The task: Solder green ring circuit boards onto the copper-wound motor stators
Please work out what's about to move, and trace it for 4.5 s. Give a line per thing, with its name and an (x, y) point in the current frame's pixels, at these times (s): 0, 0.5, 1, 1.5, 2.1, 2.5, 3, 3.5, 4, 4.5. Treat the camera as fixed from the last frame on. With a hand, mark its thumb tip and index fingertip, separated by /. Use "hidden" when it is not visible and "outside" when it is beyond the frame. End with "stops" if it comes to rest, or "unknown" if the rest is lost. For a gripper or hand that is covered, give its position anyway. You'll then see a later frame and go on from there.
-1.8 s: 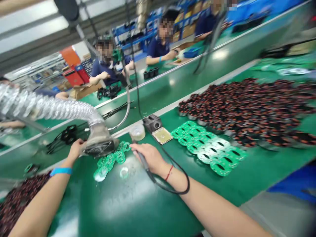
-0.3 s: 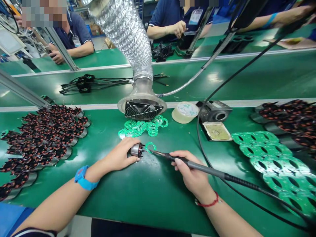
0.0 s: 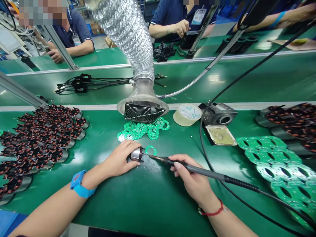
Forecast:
soldering iron: (197, 170) (193, 171) (190, 178) (185, 177) (165, 166) (158, 167) (154, 162) (146, 165) (155, 164) (158, 164)
copper-wound motor stator: (137, 155) (137, 156) (137, 157) (137, 157) (134, 158) (136, 161) (135, 156) (137, 156) (141, 157) (141, 157)
green ring circuit board: (151, 151) (151, 151) (151, 151) (151, 151) (150, 149) (148, 163) (147, 155) (141, 154) stops
left hand: (139, 163)/(143, 148) (139, 163)/(143, 149) (138, 163)/(144, 150) (137, 163)/(143, 150) (137, 167)/(138, 151) (133, 171)/(141, 155) (127, 159)/(139, 148) (133, 162)/(139, 149) (141, 161)/(146, 151) (141, 161)/(147, 152)
right hand: (173, 161)/(168, 160) (173, 163)/(168, 160) (172, 168)/(168, 166) (168, 165)/(164, 157) (151, 154)/(153, 144) (140, 166)/(147, 149) (143, 160)/(144, 145) (135, 159)/(136, 146) (147, 160)/(147, 145) (147, 160)/(148, 148)

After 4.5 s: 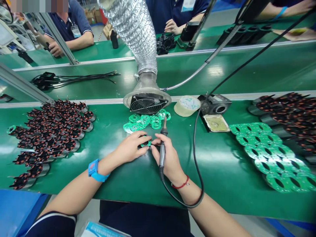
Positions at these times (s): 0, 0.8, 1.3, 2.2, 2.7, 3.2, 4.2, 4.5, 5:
soldering iron: (162, 149) (152, 150) (159, 160) (177, 162) (174, 160) (152, 154) (155, 163) (178, 158) (180, 158)
copper-wound motor stator: (147, 144) (142, 146) stops
left hand: (147, 147)/(152, 140) (137, 143)/(137, 145) (135, 142)/(135, 144) (134, 143)/(133, 144) (134, 143)/(133, 144) stops
right hand: (152, 146)/(154, 136) (141, 149)/(143, 136) (149, 150)/(144, 139) (160, 155)/(156, 148) (159, 152)/(158, 140) (146, 151)/(138, 138) (146, 153)/(140, 144) (163, 151)/(160, 142) (165, 152)/(159, 148)

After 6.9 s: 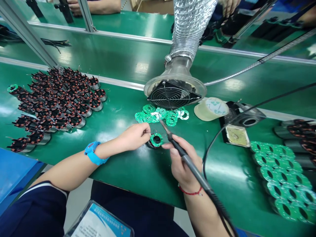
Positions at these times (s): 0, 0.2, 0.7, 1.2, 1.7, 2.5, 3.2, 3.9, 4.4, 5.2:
soldering iron: (189, 163) (203, 168) (201, 167) (204, 167) (214, 147) (171, 150) (164, 143) (188, 140) (209, 134) (214, 140)
copper-wound motor stator: (156, 142) (155, 141) (156, 141) (156, 142) (156, 141) (155, 139) (158, 136) (158, 139) (128, 90) (131, 70)
green ring circuit board: (157, 140) (156, 139) (157, 140) (157, 139) (157, 139) (157, 138) (160, 135) (161, 137) (128, 87) (130, 66)
left hand: (148, 135)/(148, 137) (148, 134)/(148, 137) (148, 134)/(148, 136) (147, 135)/(148, 137) (151, 140)/(152, 132) (154, 144)/(156, 131) (155, 142)/(157, 128) (158, 148)/(159, 124) (136, 93)/(131, 85) (110, 98)/(103, 93)
right hand: (171, 149)/(170, 137) (181, 156)/(175, 147) (180, 156)/(174, 148) (186, 151)/(187, 141) (201, 131)/(204, 122) (163, 142)/(165, 133) (155, 137)/(162, 128) (181, 130)/(186, 119) (203, 126)/(200, 118) (204, 134)/(205, 123)

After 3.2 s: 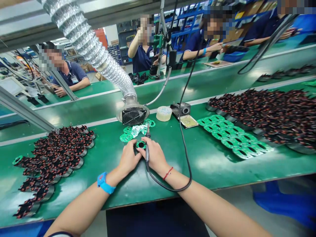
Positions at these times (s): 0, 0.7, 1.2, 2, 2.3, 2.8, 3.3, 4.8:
soldering iron: (147, 149) (159, 140) (169, 131) (170, 132) (157, 138) (152, 145) (153, 150) (175, 163)
copper-wound motor stator: (141, 147) (142, 150) (105, 130) (64, 123) stops
green ring circuit board: (141, 145) (142, 147) (105, 128) (62, 122) stops
copper-wound motor stator: hidden hidden hidden hidden (111, 141) (129, 156) (137, 154) (138, 152)
green ring circuit board: hidden hidden hidden (146, 131) (146, 131) (146, 143) (147, 147) (146, 147)
copper-wound motor stator: hidden hidden hidden hidden (98, 142) (104, 140) stops
left hand: (141, 152)/(138, 142) (145, 156)/(139, 138) (115, 125)/(111, 121) (100, 135)/(94, 134) (120, 148)/(115, 144) (133, 164)/(130, 152) (136, 158)/(140, 149) (140, 157)/(141, 147)
right hand: (139, 148)/(140, 140) (151, 135)/(150, 127) (162, 127)/(159, 123) (162, 131)/(160, 125) (152, 139)/(151, 132) (148, 147)/(145, 139) (149, 152)/(144, 142) (162, 158)/(160, 157)

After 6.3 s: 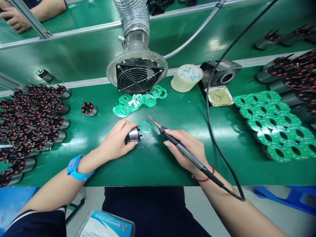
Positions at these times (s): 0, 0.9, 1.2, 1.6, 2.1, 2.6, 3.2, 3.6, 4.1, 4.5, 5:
soldering iron: (185, 151) (159, 136) (156, 141) (149, 141) (155, 133) (150, 137) (159, 140) (155, 140) (158, 139) (148, 134) (143, 145)
green ring circuit board: (146, 127) (145, 140) (145, 138) (145, 135) (146, 131) (141, 130) (142, 132) (139, 135) (140, 131) (138, 130) (136, 133)
left hand: (136, 141)/(139, 128) (137, 145)/(140, 131) (134, 143)/(139, 131) (131, 141)/(136, 131) (129, 138)/(136, 134) (136, 139)/(139, 129) (145, 140)/(147, 129) (139, 141)/(145, 133) (143, 142)/(141, 119) (124, 136)/(125, 137) (133, 132)/(129, 121)
right hand: (164, 142)/(162, 133) (143, 133)/(146, 120) (138, 140)/(144, 125) (134, 143)/(137, 129) (140, 137)/(143, 121) (137, 136)/(140, 122) (146, 139)/(147, 124) (145, 138)/(147, 126) (145, 138)/(146, 123) (135, 137)/(133, 121) (133, 143)/(127, 127)

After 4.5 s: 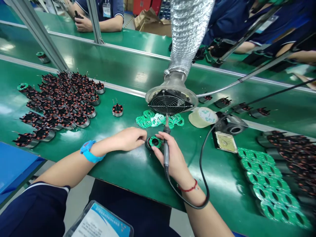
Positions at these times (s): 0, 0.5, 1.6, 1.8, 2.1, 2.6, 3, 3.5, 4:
soldering iron: (166, 149) (163, 156) (167, 157) (168, 161) (195, 164) (197, 167) (165, 156) (169, 152) (166, 158)
left hand: (143, 142)/(143, 144) (153, 142)/(152, 131) (151, 144)/(151, 131) (147, 142)/(150, 132) (145, 141)/(150, 132) (146, 141)/(151, 132) (146, 141)/(152, 133) (147, 139)/(147, 142) (147, 142)/(149, 143)
right hand: (153, 146)/(156, 133) (151, 151)/(156, 135) (156, 149)/(158, 137) (158, 149)/(158, 138) (178, 155)/(175, 147) (178, 158)/(172, 154) (156, 151)/(156, 135) (156, 147)/(160, 133) (154, 152)/(157, 138)

